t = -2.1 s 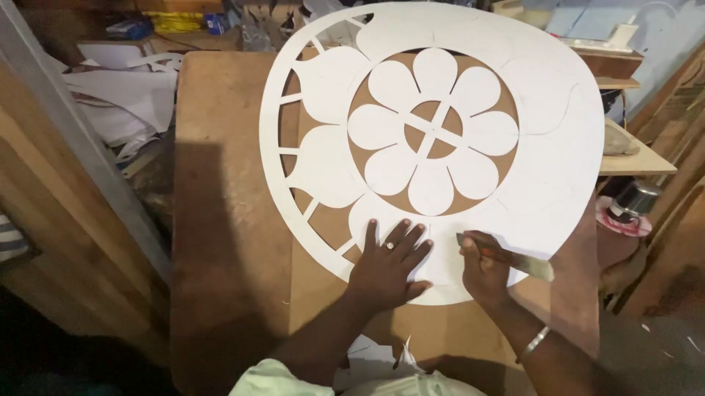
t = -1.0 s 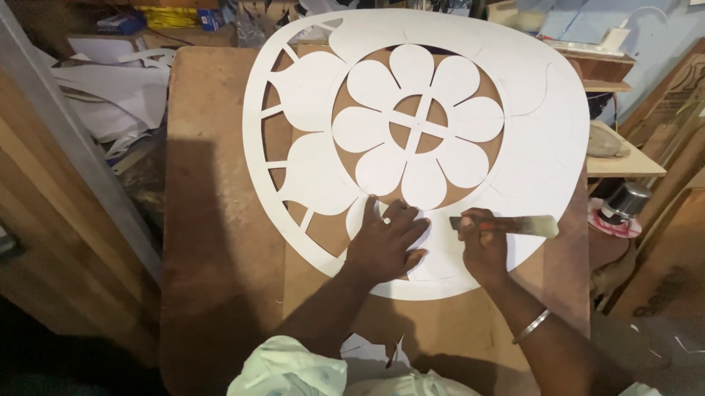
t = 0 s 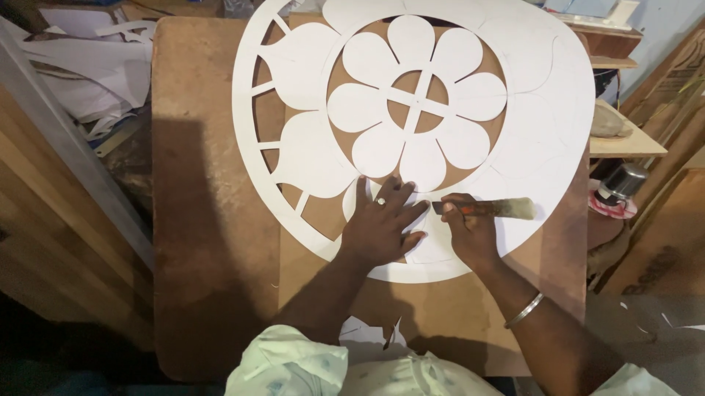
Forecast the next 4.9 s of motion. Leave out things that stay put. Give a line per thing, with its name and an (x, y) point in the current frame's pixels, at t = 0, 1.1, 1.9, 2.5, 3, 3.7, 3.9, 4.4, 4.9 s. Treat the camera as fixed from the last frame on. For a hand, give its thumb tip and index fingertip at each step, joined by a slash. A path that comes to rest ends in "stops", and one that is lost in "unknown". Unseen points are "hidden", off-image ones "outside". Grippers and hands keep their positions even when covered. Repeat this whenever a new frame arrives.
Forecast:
long craft knife with orange mark: (485, 208) (486, 194) (480, 184) (478, 184) (477, 185) (475, 187) stops
left hand: (424, 236)/(424, 203) (423, 237)/(415, 198) stops

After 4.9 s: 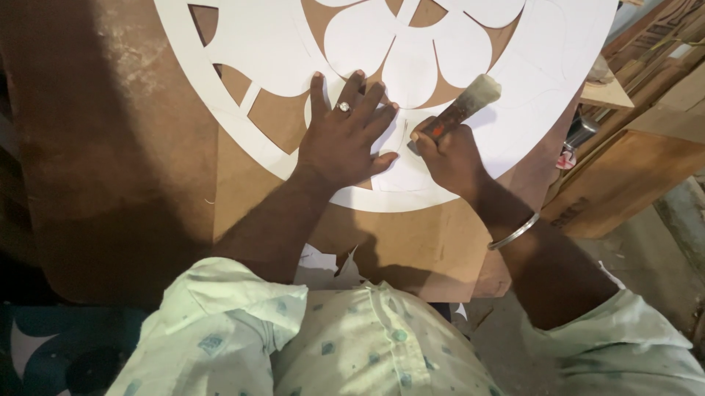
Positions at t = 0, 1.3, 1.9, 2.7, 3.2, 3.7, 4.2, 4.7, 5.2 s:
long craft knife with orange mark: (457, 112) (451, 117) (452, 123) (448, 127) (441, 133) (488, 176) (487, 166) (482, 153) (480, 159)
right hand: (417, 136)/(419, 136) (416, 148)/(416, 145) (421, 154)/(425, 155) (429, 159)/(436, 156) (430, 162)/(426, 154) (442, 171)/(438, 174) (441, 164)/(435, 166) (438, 159)/(432, 164) (437, 166)/(430, 170)

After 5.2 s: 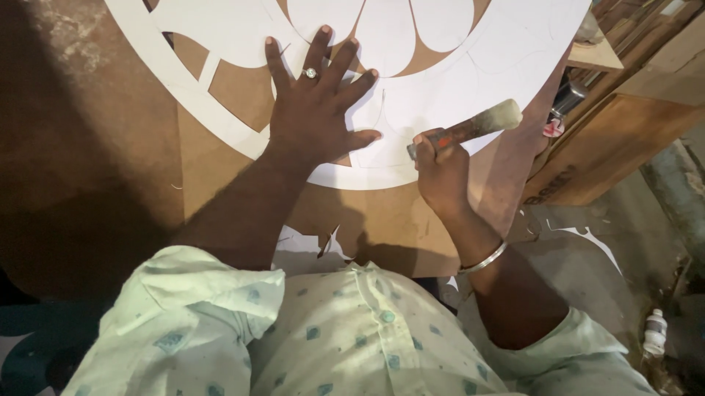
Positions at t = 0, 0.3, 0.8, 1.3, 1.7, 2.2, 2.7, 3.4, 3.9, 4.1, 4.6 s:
long craft knife with orange mark: (467, 130) (464, 136) (456, 140) (445, 135) (433, 143) (424, 141) (435, 154) (441, 156) (443, 168) (440, 173) (440, 179)
small pointed white paper offcut: hidden hidden hidden hidden hidden hidden hidden hidden (373, 156) (376, 157) (375, 174)
left hand: (376, 138)/(371, 73) (374, 139)/(371, 74) (372, 139)/(369, 74) (372, 136)/(371, 70) (365, 136)/(358, 69) (364, 136)/(361, 67) (362, 140)/(362, 75) (361, 166)/(374, 106) (357, 184)/(383, 129) (360, 186)/(385, 142) (360, 193)/(393, 181)
right hand: (422, 139)/(416, 144) (418, 145)/(414, 152) (412, 153)/(410, 157) (406, 153)/(405, 157) (395, 157)/(395, 163) (393, 155)/(391, 155) (395, 160)/(393, 167) (401, 154)/(396, 157) (398, 163)/(394, 162) (397, 166)/(394, 162) (397, 172)/(393, 168)

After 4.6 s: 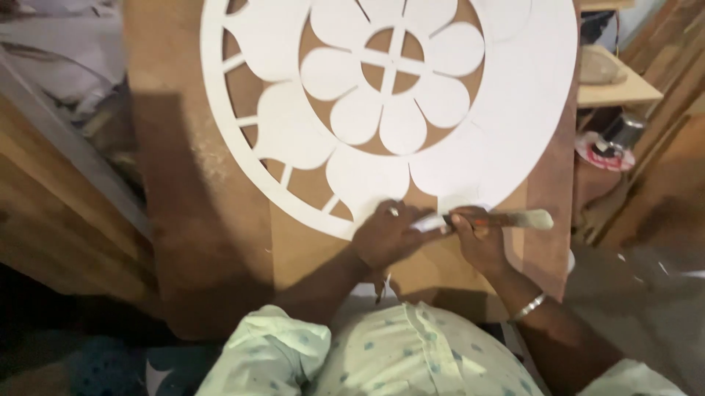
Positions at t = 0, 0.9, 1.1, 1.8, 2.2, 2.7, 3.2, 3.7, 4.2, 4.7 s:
long craft knife with orange mark: (499, 220) (511, 217) (507, 216) (505, 217) (506, 217) (513, 224) (517, 222) (517, 221) (519, 219) (524, 213)
small pointed white paper offcut: (427, 223) (438, 250) (437, 249) (436, 237) (438, 245) (439, 210) (440, 199) (440, 191) (415, 252) (387, 297)
left hand: (418, 241)/(443, 228) (423, 261)/(442, 228) (424, 262)/(442, 228) (422, 253)/(437, 223) (420, 257)/(438, 227) (430, 218)/(429, 194) (428, 210)/(428, 187) (431, 205)/(429, 176) (406, 249)/(415, 223) (374, 246)/(364, 202)
right hand: (455, 218)/(451, 215) (469, 210)/(462, 208) (466, 209)/(459, 207) (462, 210)/(455, 208) (464, 210)/(457, 207) (469, 217)/(462, 217) (473, 214)/(469, 208) (474, 213)/(470, 209) (474, 212)/(470, 207) (477, 204)/(472, 197)

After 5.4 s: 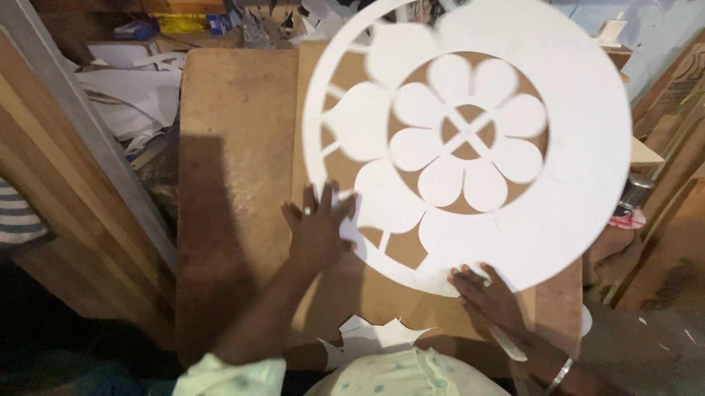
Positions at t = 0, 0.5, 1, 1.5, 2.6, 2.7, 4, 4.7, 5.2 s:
round white paper flower stencil: (468, 134) (542, 208) (546, 220) (546, 220) (546, 220) (546, 220) (546, 220) (546, 220) (553, 172)
long craft knife with orange mark: (498, 333) (492, 341) (495, 254) (472, 220) (459, 208) (458, 208) (480, 236) (629, 322) (677, 297)
left hand: (353, 248)/(353, 195) (403, 267)/(396, 226) (417, 276)/(408, 241) (416, 274)/(413, 242) (415, 274)/(411, 243) (415, 274)/(412, 242) (417, 274)/(414, 235) (413, 270)/(413, 235) (407, 264)/(407, 226)
right hand: (462, 294)/(452, 278) (448, 297)/(438, 283) (454, 253)/(448, 250) (434, 227)/(433, 232) (429, 225)/(430, 233) (428, 227)/(428, 232) (439, 234)/(437, 235) (623, 313)/(615, 311) (615, 228)/(600, 226)

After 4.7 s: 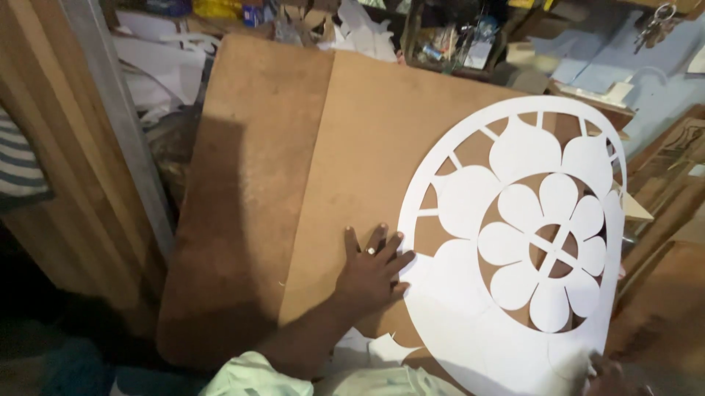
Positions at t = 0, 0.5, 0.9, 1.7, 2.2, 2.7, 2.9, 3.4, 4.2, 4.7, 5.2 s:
round white paper flower stencil: (540, 249) (551, 207) (507, 157) (455, 192) stops
long craft knife with orange mark: (600, 364) (649, 342) (687, 246) (581, 263) (572, 314) (570, 294) (566, 288) (548, 272) (540, 257) (535, 261) (528, 268)
left hand: (407, 289)/(410, 254) (403, 281)/(406, 244) (393, 292)/(389, 262) (432, 315)/(443, 286) (437, 318)/(452, 284) (466, 301)/(477, 271) (464, 301)/(476, 274) (467, 305)/(473, 267) (467, 296)/(473, 266) stops
right hand: (596, 354)/(588, 352) (595, 270)/(581, 266) (587, 243)/(567, 237) (548, 251)/(525, 245) (524, 295)/(517, 289) (519, 276)/(517, 269) (516, 271)/(512, 267) (501, 269)/(497, 267) (498, 262)/(495, 264) (492, 267)/(490, 269) (487, 276)/(484, 285)

